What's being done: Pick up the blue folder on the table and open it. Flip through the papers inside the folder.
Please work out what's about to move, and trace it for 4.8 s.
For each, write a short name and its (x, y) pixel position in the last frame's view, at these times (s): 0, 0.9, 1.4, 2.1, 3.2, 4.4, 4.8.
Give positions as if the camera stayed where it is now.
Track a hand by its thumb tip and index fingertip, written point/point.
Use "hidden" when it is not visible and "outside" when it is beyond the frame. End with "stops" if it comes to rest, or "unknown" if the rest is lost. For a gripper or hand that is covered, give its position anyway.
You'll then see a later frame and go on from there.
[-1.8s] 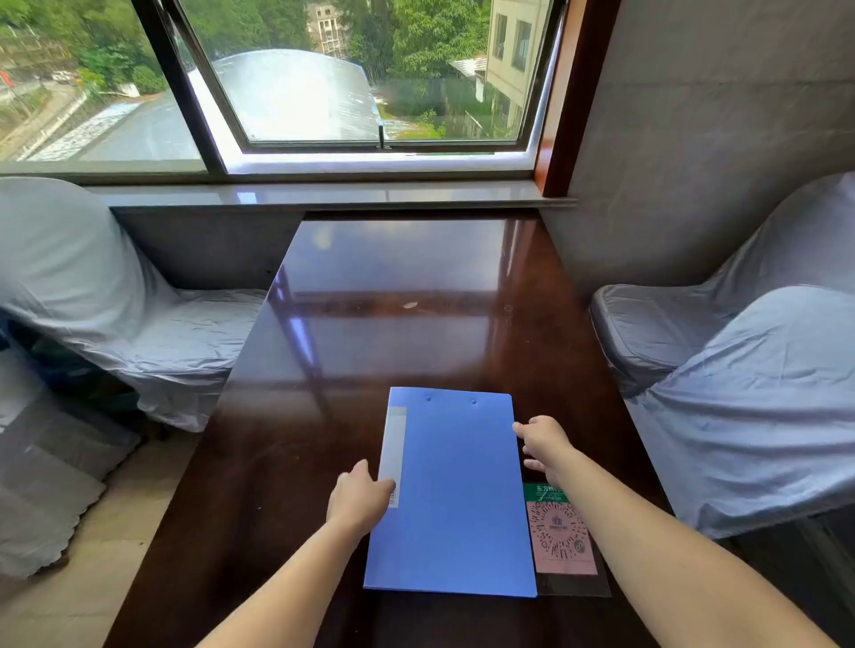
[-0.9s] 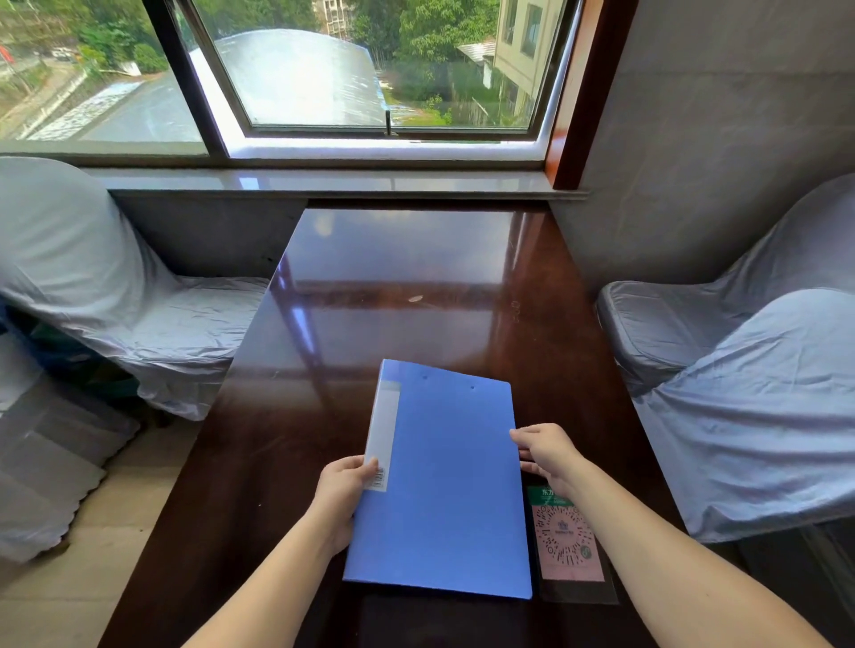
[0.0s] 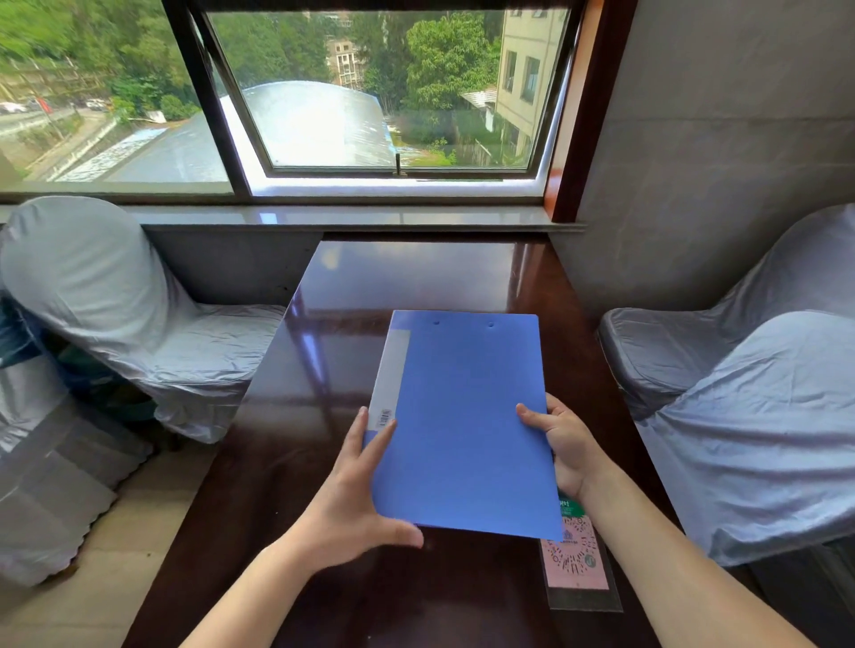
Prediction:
blue plastic folder: (465, 420) (442, 399) (367, 391) (357, 392) (322, 368) (332, 357) (339, 361)
clipped paper menu pages: hidden (461, 459) (452, 400) (463, 378) (417, 337) (419, 337) (425, 333)
left hand: (423, 544)/(395, 417) (368, 459)/(355, 412) (287, 416)/(325, 404) (346, 492)/(351, 453) (344, 452)/(343, 459) (351, 458)/(356, 458) (368, 466)/(377, 463)
right hand: (514, 410)/(506, 398) (508, 373)/(486, 377) (510, 391)/(504, 374) (518, 356)/(505, 352) (452, 440)/(469, 372) (435, 422)/(458, 330) (414, 356)/(479, 268)

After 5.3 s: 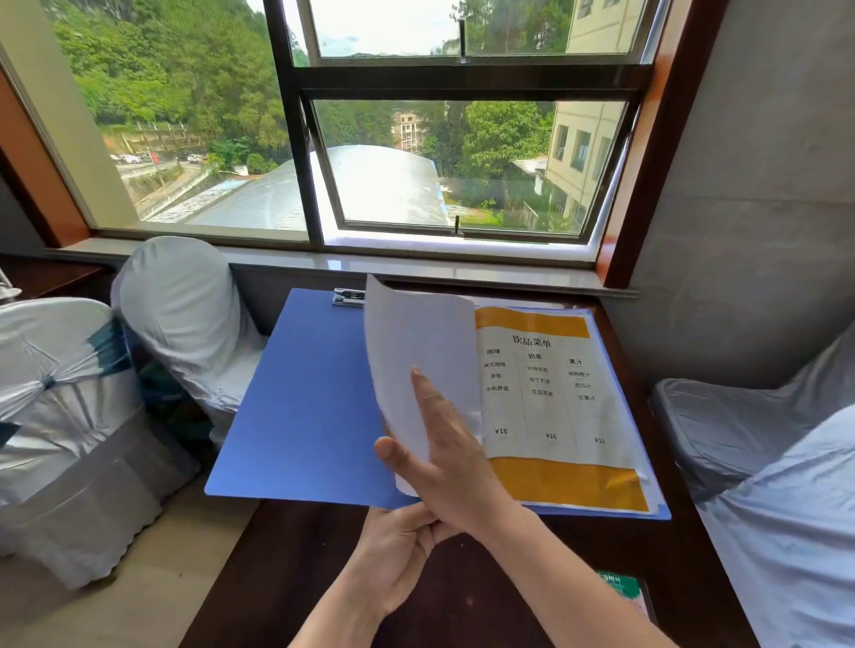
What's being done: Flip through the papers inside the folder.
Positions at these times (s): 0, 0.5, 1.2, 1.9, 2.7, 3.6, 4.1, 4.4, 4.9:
blue plastic folder: (421, 404) (407, 396) (420, 397) (426, 396) (436, 400) (422, 391) (420, 396) (419, 394) (440, 392)
clipped paper menu pages: (501, 401) (447, 378) (456, 381) (460, 381) (473, 388) (459, 380) (463, 383) (459, 384) (474, 381)
left hand: (446, 503)/(442, 457) (420, 476)/(411, 429) (429, 478)/(422, 434) (432, 486)/(420, 438) (437, 484)/(430, 433) (436, 481)/(433, 434) (435, 483)/(429, 438) (430, 483)/(421, 434) (446, 491)/(437, 439)
right hand: (379, 440)/(411, 367) (533, 446)/(568, 393) (490, 458)/(533, 393) (517, 432)/(535, 393) (390, 465)/(407, 390) (549, 440)/(579, 395) (490, 463)/(536, 396) (519, 449)/(532, 416) (517, 411)/(554, 352)

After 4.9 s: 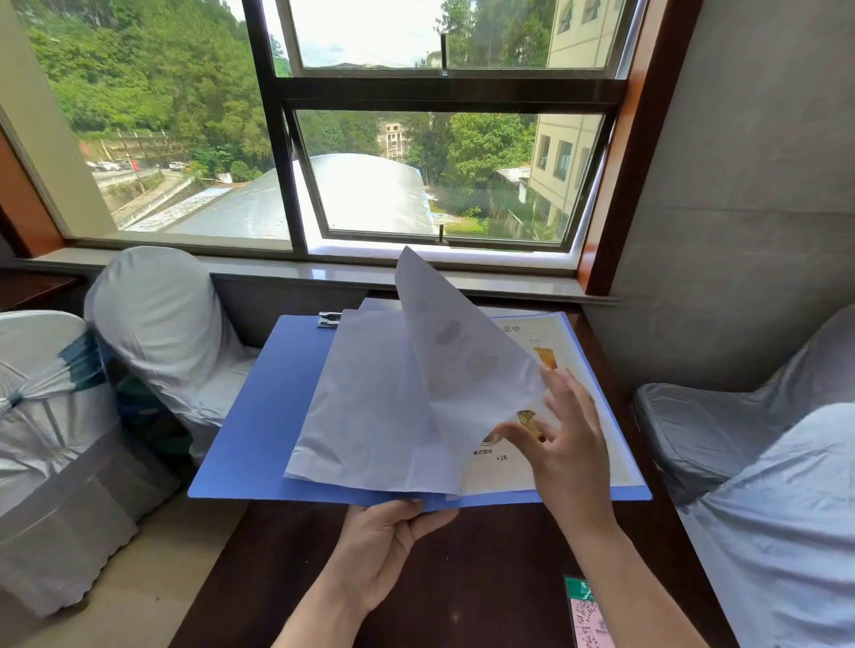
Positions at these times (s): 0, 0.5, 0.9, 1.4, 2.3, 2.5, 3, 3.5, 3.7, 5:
blue plastic folder: (421, 405) (427, 418) (422, 418) (429, 426) (411, 424) (413, 425) (419, 433) (416, 437) (417, 435) (473, 437)
clipped paper menu pages: (454, 394) (459, 412) (460, 411) (462, 418) (442, 420) (444, 424) (447, 427) (440, 439) (436, 440) (512, 460)
left hand: (428, 506)/(418, 453) (436, 514)/(429, 456) (431, 516)/(422, 455) (422, 531)/(415, 471) (388, 527)/(382, 466) (390, 534)/(386, 472) (366, 493)/(359, 454) (392, 505)/(388, 455) (376, 502)/(384, 455) (400, 491)/(404, 468)
right hand: (497, 424)/(533, 363) (397, 460)/(407, 389) (416, 445)/(431, 392) (459, 427)/(466, 384) (573, 410)/(563, 404) (572, 410)/(566, 397) (573, 415)/(568, 398) (573, 420)/(557, 408) (569, 418)/(547, 408) (559, 412)/(535, 406)

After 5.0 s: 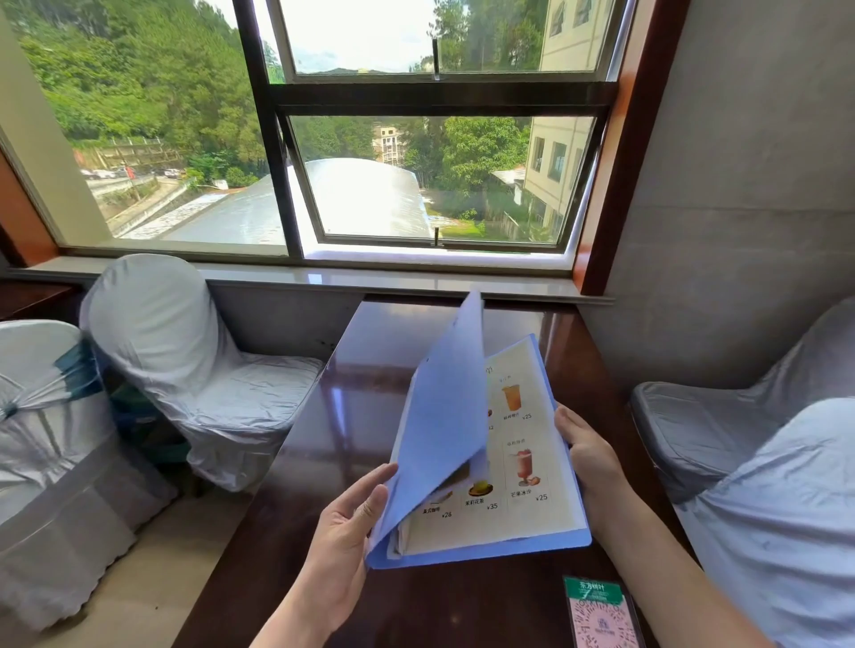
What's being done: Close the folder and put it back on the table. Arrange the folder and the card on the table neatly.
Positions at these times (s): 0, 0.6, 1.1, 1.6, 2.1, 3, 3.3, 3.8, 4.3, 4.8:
blue plastic folder: (468, 438) (480, 462) (473, 478) (457, 506) (450, 514) (448, 519) (494, 571) stops
pink and green QR code card: (601, 623) (601, 623) (601, 623) (601, 623) (601, 623) (601, 613) (602, 617) (607, 620) (612, 626) (620, 629)
left hand: (396, 493)/(400, 470) (403, 539)/(402, 488) (394, 531)/(398, 485) (400, 532)/(393, 509) (399, 543)/(389, 516) (438, 577)/(433, 530) (442, 594)/(435, 537) (451, 617)/(443, 553) outside/(455, 574) outside/(474, 592)
right hand: (554, 412)/(530, 407) (553, 414)/(519, 422) (528, 462)/(522, 439) (508, 496)/(503, 481) (504, 519)/(501, 514) (602, 601)/(595, 576) (599, 629)/(598, 603) (596, 637)/(600, 608) stops

